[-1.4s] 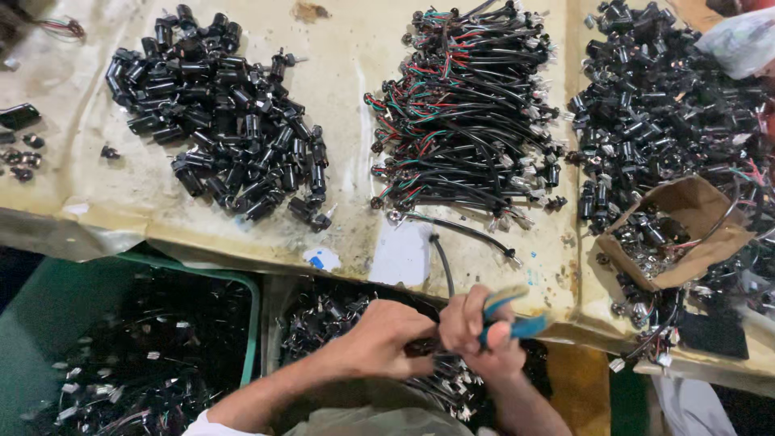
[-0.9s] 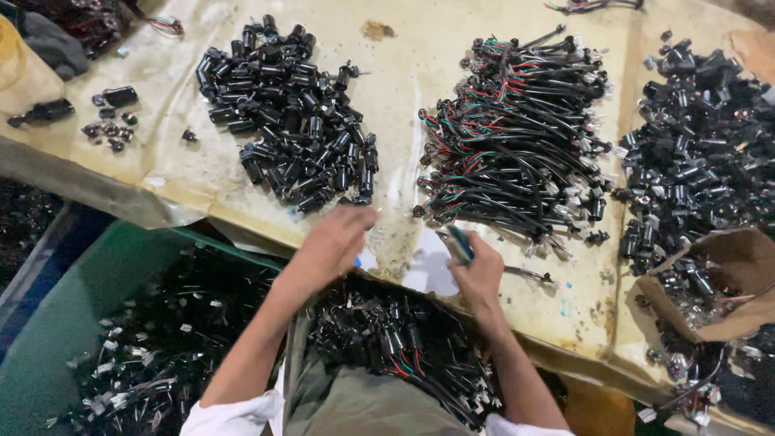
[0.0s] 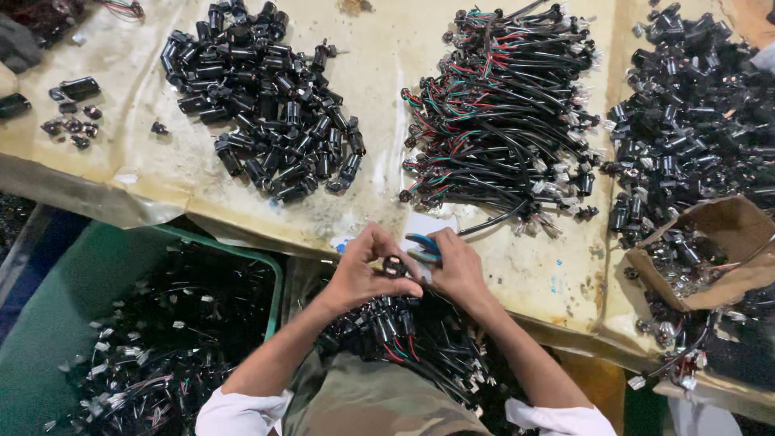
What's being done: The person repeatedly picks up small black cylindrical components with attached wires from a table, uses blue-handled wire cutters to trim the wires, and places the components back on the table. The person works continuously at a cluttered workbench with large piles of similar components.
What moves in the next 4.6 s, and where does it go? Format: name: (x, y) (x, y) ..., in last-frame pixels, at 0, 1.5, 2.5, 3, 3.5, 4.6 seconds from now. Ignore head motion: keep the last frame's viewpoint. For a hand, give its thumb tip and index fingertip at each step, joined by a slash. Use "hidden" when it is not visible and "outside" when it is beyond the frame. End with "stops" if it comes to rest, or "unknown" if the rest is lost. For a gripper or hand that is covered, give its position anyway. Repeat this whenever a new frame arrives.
blue-handled pliers: (423, 248) (525, 339) (429, 242) (443, 250) (459, 322) (483, 252)
black cylindrical switch body: (394, 266) (434, 359) hidden hidden hidden hidden
black cable with connector: (482, 225) (459, 284) hidden hidden hidden hidden
black cylindrical switch body: (349, 168) (349, 168) (373, 172) (399, 251) (425, 331) (397, 350)
black cable with connector: hidden hidden (491, 216) (479, 222) (407, 262) (457, 383)
left hand: (417, 284)/(395, 250) (454, 374)/(438, 355) (383, 181)/(374, 163) (426, 265)/(407, 240) (432, 348)/(429, 331) (378, 383)/(413, 365)
right hand: (429, 264)/(431, 240) (519, 338)/(489, 347) (431, 249)/(436, 231) (436, 252)/(447, 239) (437, 327)/(439, 313) (463, 262)/(474, 246)

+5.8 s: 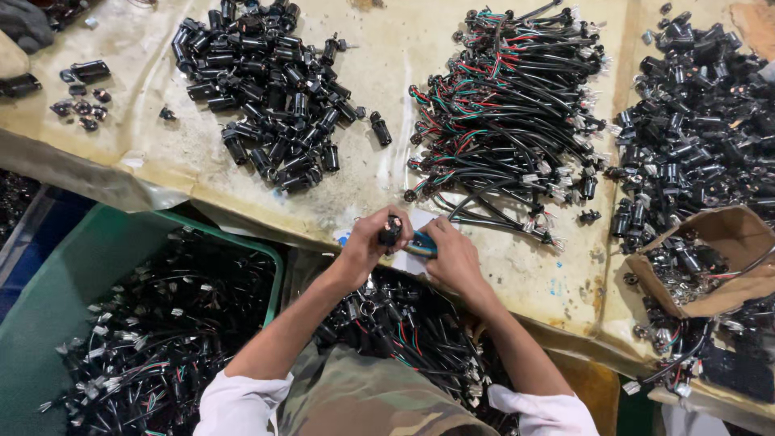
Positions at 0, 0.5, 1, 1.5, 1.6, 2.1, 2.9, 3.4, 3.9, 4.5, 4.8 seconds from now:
blue-handled pliers: (421, 243) (442, 246) (431, 270) (425, 293) (432, 287) (472, 286) (443, 291) (539, 324) (525, 359) (507, 361) (458, 290)
black cylindrical switch body: (390, 234) (387, 242) (398, 252) (404, 255) (400, 251) (411, 252) (411, 293) (437, 345) (444, 316) (387, 325) hidden
black cable with connector: (460, 206) (465, 195) (437, 226) (478, 237) (466, 235) (470, 232) (437, 240) (437, 276) (435, 257) (433, 327) hidden
left hand: (382, 216)/(401, 231) (389, 233)/(399, 242) (394, 241)/(403, 249) (397, 246)/(407, 246) (396, 253)/(407, 245) (419, 273)/(430, 248) (419, 320)/(417, 304) (439, 364)/(442, 343) (448, 332)/(448, 315) (377, 360)/(400, 341) (380, 212)/(407, 184)
right hand: (427, 255)/(424, 234) (426, 254)/(432, 240) (401, 271)/(406, 267) (406, 273)/(416, 271) (409, 272)/(419, 270) (442, 277)/(447, 276) (416, 298)/(425, 288) (582, 350)/(511, 336) (525, 368)/(494, 351) (481, 374)/(491, 376) (459, 285)/(457, 261)

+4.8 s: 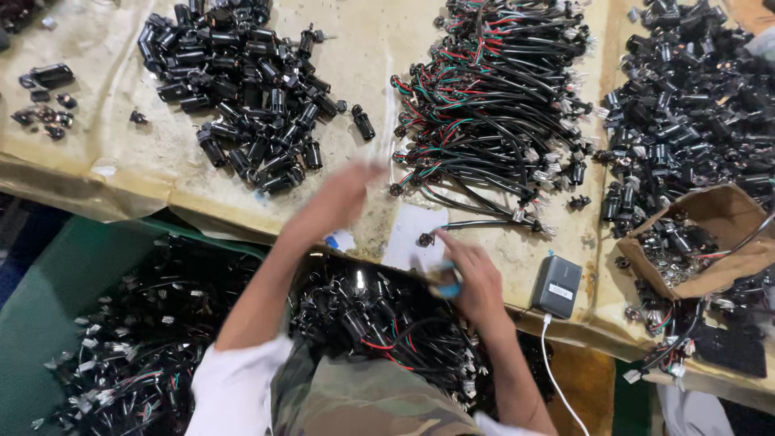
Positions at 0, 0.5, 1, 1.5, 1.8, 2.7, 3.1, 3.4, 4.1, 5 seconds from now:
blue-handled pliers: (446, 281) (424, 247) (421, 254) (433, 324) (518, 317) (421, 196) (425, 230) (421, 219) (455, 204) (483, 207)
black cylindrical switch body: (363, 124) (395, 203) (394, 238) (401, 320) (406, 320) (380, 319) hidden hidden hidden hidden
black cable with connector: (480, 224) (485, 230) (489, 228) (380, 245) (393, 268) (471, 346) (482, 347) (482, 347) hidden hidden
black cylindrical switch body: hidden hidden hidden hidden hidden hidden hidden hidden (289, 174) (332, 211)
black cable with connector: hidden hidden hidden hidden hidden hidden hidden hidden (475, 208) (487, 223)
left hand: (363, 206)/(388, 175) (400, 209)/(397, 182) (397, 258)/(412, 225) (409, 336)/(410, 322) (423, 329)/(416, 312) (380, 355)/(403, 317) (307, 205)/(309, 189) (435, 350)/(443, 320) (395, 343)/(397, 332) (339, 218)/(329, 197)
right hand: (447, 276)/(444, 252) (414, 255)/(428, 240) (426, 265)/(433, 243) (418, 318)/(418, 304) (503, 330)/(482, 312) (422, 190)/(421, 180) (410, 237)/(427, 227) (411, 228)/(425, 215) (435, 218)/(437, 198) (460, 194)/(467, 187)

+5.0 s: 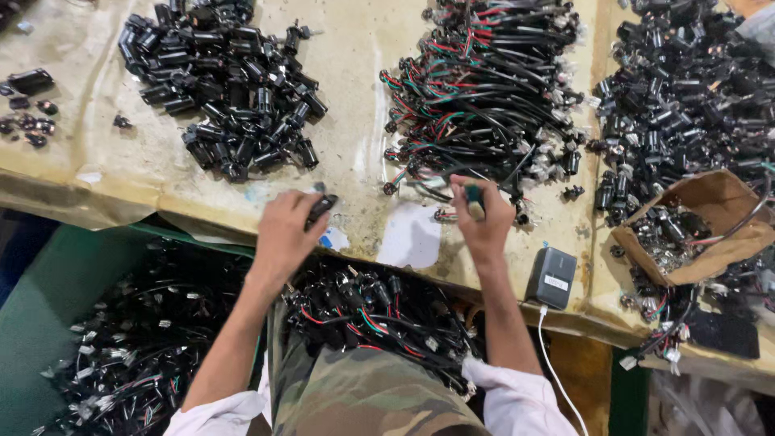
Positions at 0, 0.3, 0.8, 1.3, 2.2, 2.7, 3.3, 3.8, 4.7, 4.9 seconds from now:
blue-handled pliers: (473, 200) (449, 211) (410, 244) (420, 232) (424, 285) (493, 335) (450, 228) (437, 213) (489, 216) (504, 210)
black cylindrical switch body: (320, 210) (355, 219) (375, 239) (384, 249) (385, 291) (406, 344) (364, 359) hidden hidden hidden
black cable with connector: (478, 216) (466, 194) (445, 189) (451, 168) (390, 224) (417, 260) (429, 360) (412, 355) stops
left hand: (327, 217)/(316, 196) (364, 228)/(350, 209) (391, 254)/(383, 226) (376, 227)/(392, 252) (402, 308)/(405, 288) (426, 364)/(412, 349) (367, 387)/(400, 368) (322, 98)/(301, 58) (423, 211)/(429, 202) (429, 207)/(430, 200)
right hand: (449, 188)/(456, 179) (452, 219)/(451, 199) (413, 248)/(413, 230) (425, 244)/(426, 225) (401, 290)/(414, 283) (489, 339)/(462, 347) (414, 230)/(422, 225) (439, 203)/(439, 193) (490, 226)/(493, 209) (499, 208)/(509, 204)

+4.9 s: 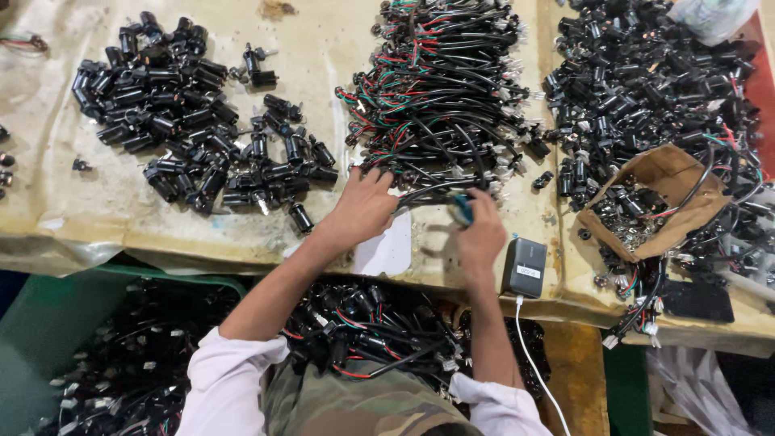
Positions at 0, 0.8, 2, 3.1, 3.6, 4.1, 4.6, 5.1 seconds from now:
blue-handled pliers: (461, 210) (438, 225) (434, 249) (379, 243) (406, 220) (410, 232) (426, 242) (414, 250)
gray power bank: (524, 266) (524, 266) (536, 257) (505, 259) stops
black cable with connector: hidden hidden hidden (414, 207) (388, 217) (398, 224) (410, 220) (408, 221)
left hand: (389, 214)/(390, 207) (429, 190)/(437, 171) (566, 282)/(581, 279) (301, 204)/(311, 175) (363, 232)/(364, 206) (388, 230)/(388, 222) (401, 225)/(400, 219) (357, 193)/(360, 180)
right hand: (456, 208)/(465, 203) (443, 232)/(447, 214) (437, 268)/(439, 244) (379, 255)/(384, 231) (387, 213)/(396, 207) (403, 235)/(403, 216) (417, 232)/(418, 225) (410, 257)/(410, 237)

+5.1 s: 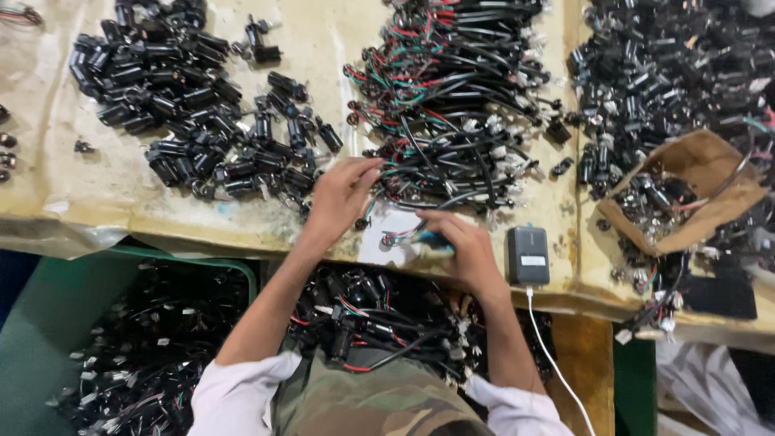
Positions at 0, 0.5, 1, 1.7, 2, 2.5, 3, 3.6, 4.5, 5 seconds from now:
blue-handled pliers: (432, 241) (553, 191) (397, 226) (407, 245) (417, 287) (488, 307) (455, 241) (372, 238) (508, 177) (411, 245)
black cylindrical switch body: hidden (322, 157) (333, 235) (369, 246) (381, 295) (406, 348) (349, 348) hidden hidden hidden
black cable with connector: (426, 210) (506, 179) (403, 223) (408, 176) (413, 196) (416, 249) (406, 360) (386, 349) stops
black cylindrical switch body: (329, 137) (329, 137) (329, 137) (329, 137) (329, 137) (329, 137) (329, 137) (336, 129) (352, 225) (335, 235)
black cable with connector: hidden hidden hidden hidden hidden hidden hidden (399, 203) (438, 164) (373, 195)
left hand: (374, 179)/(379, 165) (336, 173)/(326, 146) (378, 236)/(345, 210) (388, 265)/(395, 246) (396, 321)/(393, 300) (419, 358)/(403, 344) (353, 372)/(381, 358) (331, 141)/(344, 118) (351, 210)/(364, 223) (344, 235)/(352, 221)
right hand: (427, 248)/(428, 227) (494, 185)/(496, 185) (386, 239)/(399, 227) (399, 255)/(401, 235) (405, 296)/(409, 285) (520, 335)/(468, 330) (412, 256)/(421, 246) (369, 247)/(370, 231) (477, 183)/(474, 183) (389, 248)/(396, 238)

